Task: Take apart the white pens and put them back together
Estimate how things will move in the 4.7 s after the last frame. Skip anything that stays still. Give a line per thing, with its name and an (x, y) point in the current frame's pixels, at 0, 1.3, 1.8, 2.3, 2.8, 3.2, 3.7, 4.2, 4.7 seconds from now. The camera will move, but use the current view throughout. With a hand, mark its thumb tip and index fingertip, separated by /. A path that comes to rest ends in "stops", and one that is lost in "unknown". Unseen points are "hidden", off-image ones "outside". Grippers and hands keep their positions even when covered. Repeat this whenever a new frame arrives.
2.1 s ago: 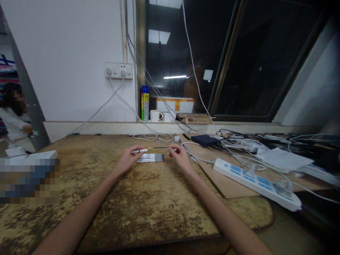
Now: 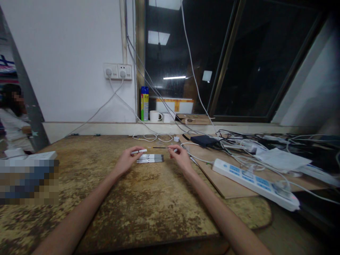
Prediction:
white pen: (140, 152) (143, 154) (145, 156) (145, 156) (144, 155) (145, 156) (147, 156) (149, 158) (150, 158)
pen refill with grey grip section: (164, 147) (160, 151) (160, 153) (161, 153) (161, 152) (159, 153) (159, 154) hidden hidden
left hand: (144, 152)/(146, 150) (148, 155)/(150, 153) (150, 157)/(152, 155) (150, 157)/(152, 155) (149, 156)/(151, 154) (150, 157)/(153, 155) (150, 157)/(153, 156) (152, 160)/(156, 157) (152, 161)/(155, 158)
right hand: (169, 149)/(168, 148) (165, 150)/(163, 152) (162, 154)/(160, 154) (169, 150)/(163, 151) (170, 150)/(167, 149) (163, 153)/(161, 152) (160, 155)/(159, 153) stops

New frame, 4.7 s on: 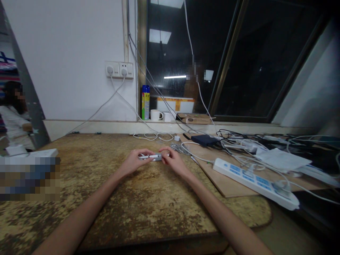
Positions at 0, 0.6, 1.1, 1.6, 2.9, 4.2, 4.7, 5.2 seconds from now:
white pen: (151, 157) (151, 157) (152, 157) (153, 158) (174, 154) stops
left hand: (154, 159)/(156, 156) (154, 159)/(157, 156) (154, 158)/(156, 156) (154, 160)/(156, 157) (147, 151)/(148, 158) (145, 152)/(145, 159) stops
right hand: (162, 154)/(159, 152) (162, 154)/(158, 153) (161, 155)/(158, 153) (161, 153)/(157, 155) (181, 138)/(178, 141) (184, 139)/(181, 140) stops

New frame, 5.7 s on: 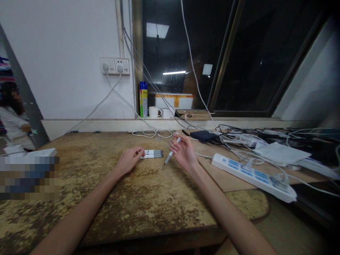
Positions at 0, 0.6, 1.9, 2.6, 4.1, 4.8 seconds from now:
white pen: (172, 152) (171, 149) (148, 160) (146, 176) (149, 176) (149, 176)
left hand: (144, 151)/(144, 158) (145, 150)/(145, 157) (143, 162)/(143, 159) (139, 180)/(141, 177) (140, 161)/(142, 156) (146, 155)/(146, 158)
right hand: (180, 136)/(176, 137) (175, 139)/(176, 139) (159, 164)/(159, 165) (157, 179)/(157, 177) (158, 157)/(157, 158) (157, 154)/(157, 159)

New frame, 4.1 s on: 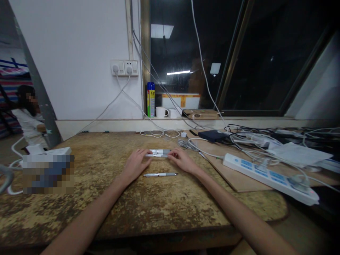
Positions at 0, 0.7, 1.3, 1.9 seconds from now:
left hand: (151, 159)/(153, 155) (158, 154)/(157, 156) (155, 155)/(157, 157) (155, 157)/(158, 157)

